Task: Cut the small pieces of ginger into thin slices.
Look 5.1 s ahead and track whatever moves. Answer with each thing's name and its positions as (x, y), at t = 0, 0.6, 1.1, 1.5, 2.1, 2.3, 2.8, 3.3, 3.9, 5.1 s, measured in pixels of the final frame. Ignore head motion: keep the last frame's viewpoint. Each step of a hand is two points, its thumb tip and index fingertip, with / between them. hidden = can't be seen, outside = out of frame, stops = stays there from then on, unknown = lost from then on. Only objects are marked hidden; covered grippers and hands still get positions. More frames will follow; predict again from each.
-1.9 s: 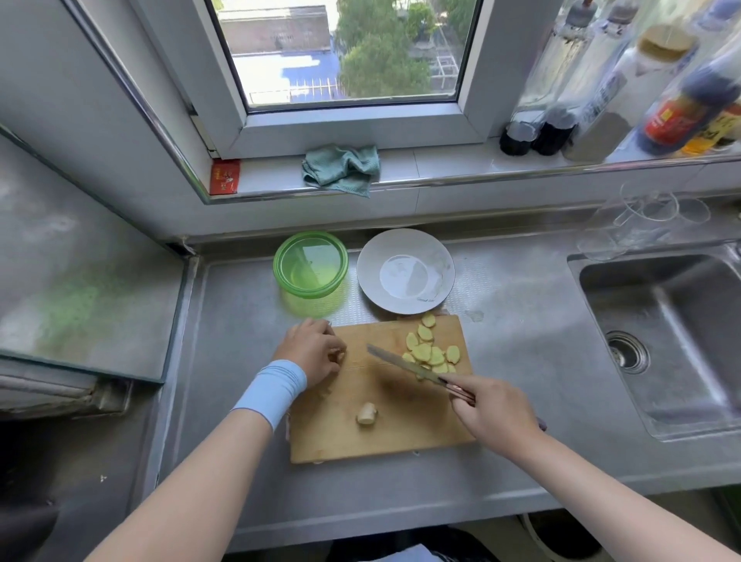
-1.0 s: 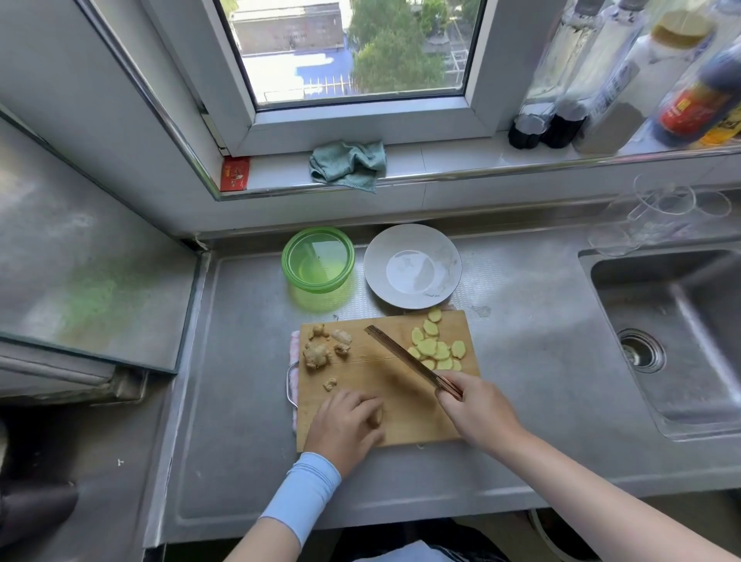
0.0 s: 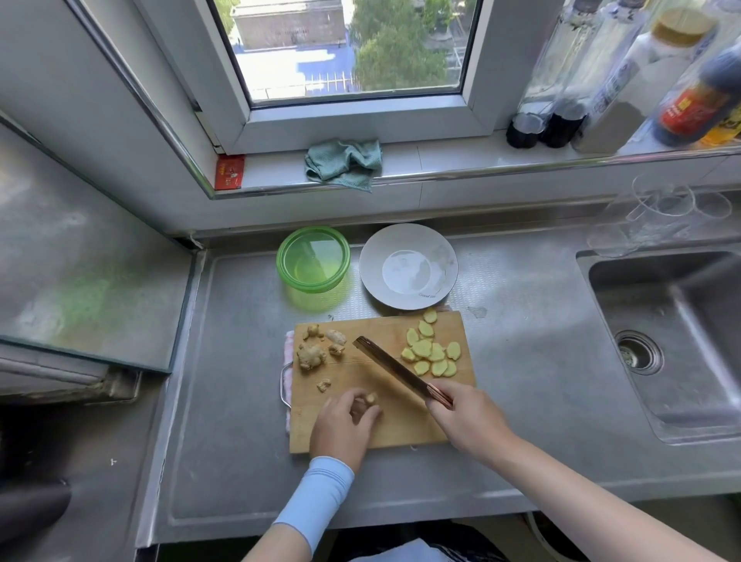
kitchen cleaver: (404, 372) (388, 390) (382, 395) (387, 388) (389, 384) (384, 385) (384, 387) (386, 382) (373, 397) (377, 411)
left hand: (376, 408)/(370, 396) (356, 403)/(363, 396) (347, 392)/(356, 394) (356, 404)/(363, 397) (358, 402)/(357, 402) (362, 408)/(357, 406) (369, 409)/(362, 410) (370, 418)/(364, 420) (363, 407)/(373, 409) (358, 421)/(368, 407)
right hand: (430, 399)/(416, 388) (419, 411)/(416, 414) (412, 412)/(400, 397) (413, 409)/(412, 408) (416, 405)/(409, 396) (413, 407)/(407, 401) (411, 404)/(404, 397) (413, 403)/(407, 395) (404, 414)/(392, 397) (412, 449)/(405, 427)

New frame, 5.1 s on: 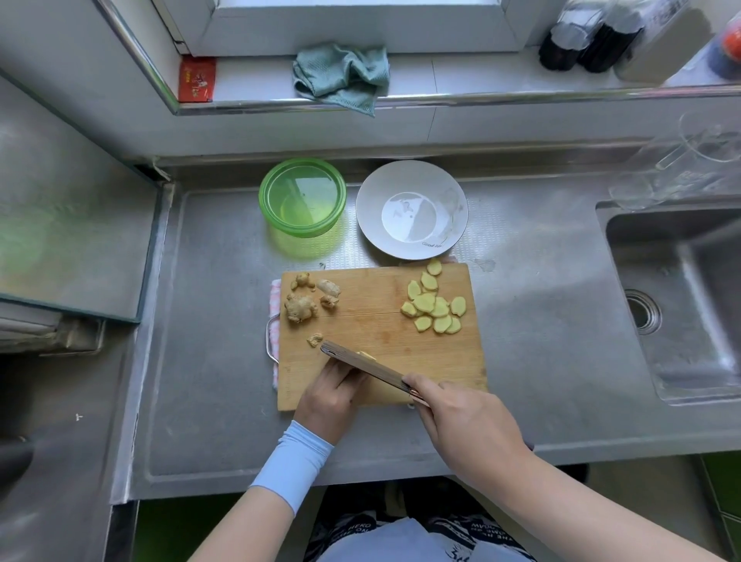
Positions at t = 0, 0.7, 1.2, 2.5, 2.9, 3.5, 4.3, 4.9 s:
right hand: (413, 410)/(407, 387) (413, 390)/(408, 385) (404, 382)/(398, 372) (421, 395)/(411, 380) (412, 390)/(403, 380) (409, 398)/(398, 380) (424, 385)/(414, 374) (431, 395)/(420, 385)

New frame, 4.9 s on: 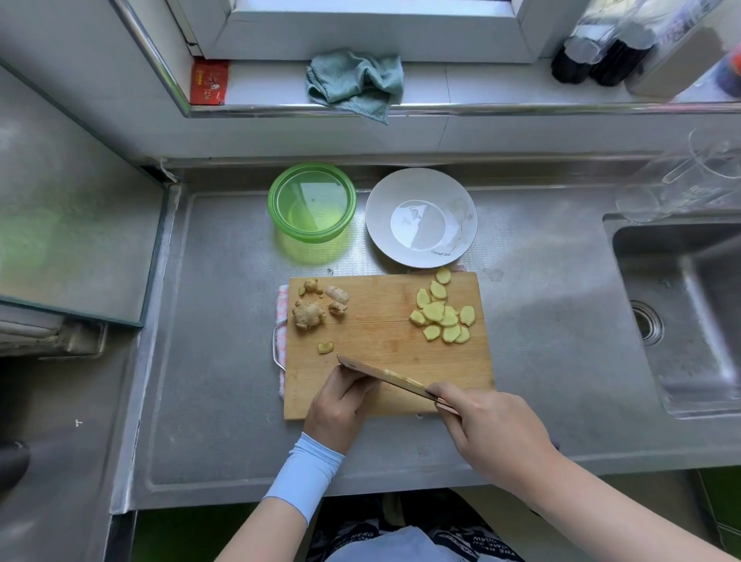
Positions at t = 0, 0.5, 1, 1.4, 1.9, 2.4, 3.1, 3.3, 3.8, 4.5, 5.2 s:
kitchen cleaver: (394, 379) (400, 386) (400, 387) (393, 383) (384, 375) (395, 383) (403, 389) (403, 388) (393, 384) (407, 349) (428, 311)
right hand: (443, 408)/(432, 396) (452, 414)/(437, 401) (449, 419)/(437, 404) (441, 414)/(428, 400) (428, 399)/(419, 388) (442, 411)/(429, 401) (449, 424)/(440, 410) (449, 417)/(436, 403) (437, 409)/(427, 397) (443, 374)/(436, 361) (458, 345)/(474, 361)

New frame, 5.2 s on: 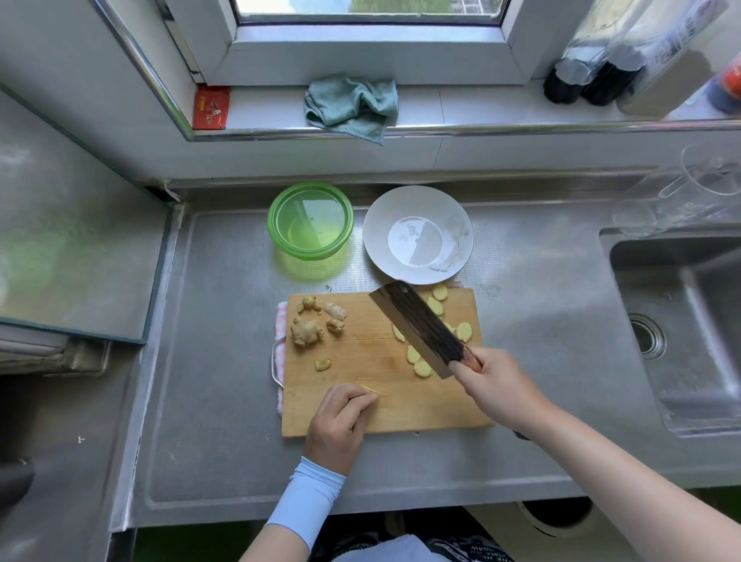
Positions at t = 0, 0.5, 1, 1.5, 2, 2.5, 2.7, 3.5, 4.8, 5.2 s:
kitchen cleaver: (423, 329) (395, 405) (398, 410) (398, 410) (396, 407) (384, 394) (389, 401) (399, 409) (385, 397) (400, 411)
left hand: (368, 398)/(371, 394) (361, 395)/(364, 400) (358, 397)/(364, 400) (354, 400)/(361, 401) (352, 404)/(365, 397) (358, 400)/(370, 393) (356, 398)/(367, 392) (349, 400)/(363, 395) stops
right hand: (453, 363)/(469, 380) (451, 445)/(430, 412) (451, 447)/(429, 420) (452, 446)/(431, 420) (445, 427)/(424, 406) (427, 413)/(408, 396) (431, 421)/(412, 406) (448, 434)/(427, 417) (430, 416)/(410, 403) (447, 438)/(427, 420)

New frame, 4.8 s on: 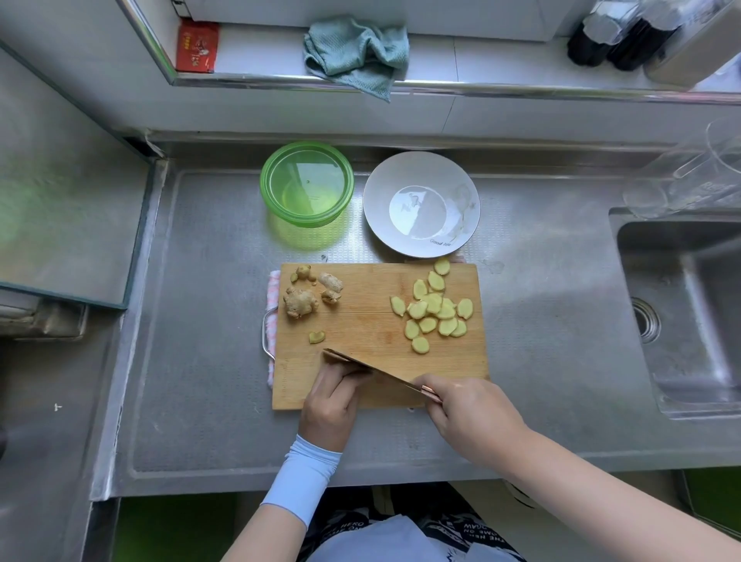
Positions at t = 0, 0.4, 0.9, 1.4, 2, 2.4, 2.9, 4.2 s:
kitchen cleaver: (382, 373) (397, 387) (398, 387) (397, 386) (384, 376) (390, 372) (395, 389) (395, 388)
right hand: (428, 393)/(408, 380) (445, 415)/(425, 397) (447, 413)/(426, 392) (445, 410)/(425, 391) (429, 399)/(415, 391) (431, 395)/(417, 387) (444, 422)/(426, 405) (443, 411)/(423, 394)

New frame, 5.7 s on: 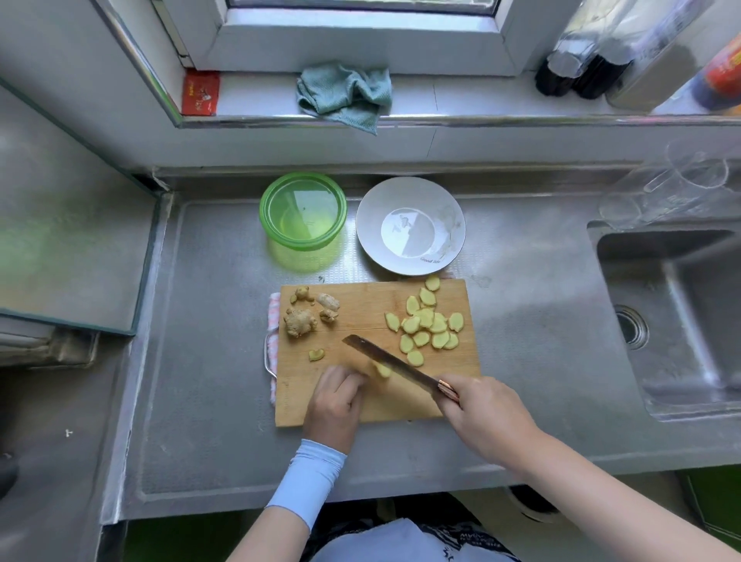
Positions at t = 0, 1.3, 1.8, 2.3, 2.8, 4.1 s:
kitchen cleaver: (399, 366) (425, 363) (413, 343) (397, 320) (376, 295) (385, 318)
small knobby ginger piece: (328, 316) (328, 316) (328, 316) (328, 316) (328, 316) (348, 356)
tiny ginger scrap: (316, 353) (316, 353) (316, 353) (305, 309) hidden hidden
left hand: (357, 381)/(363, 381) (327, 314)/(337, 316) (313, 356)/(314, 351) (301, 316)/(301, 316) (308, 298)/(308, 300) (345, 367)/(346, 337)
right hand: (441, 389)/(440, 398) (465, 379)/(466, 402) (445, 355)/(453, 384) (425, 337)/(430, 366) (403, 311)/(409, 338) (414, 340)/(422, 365)

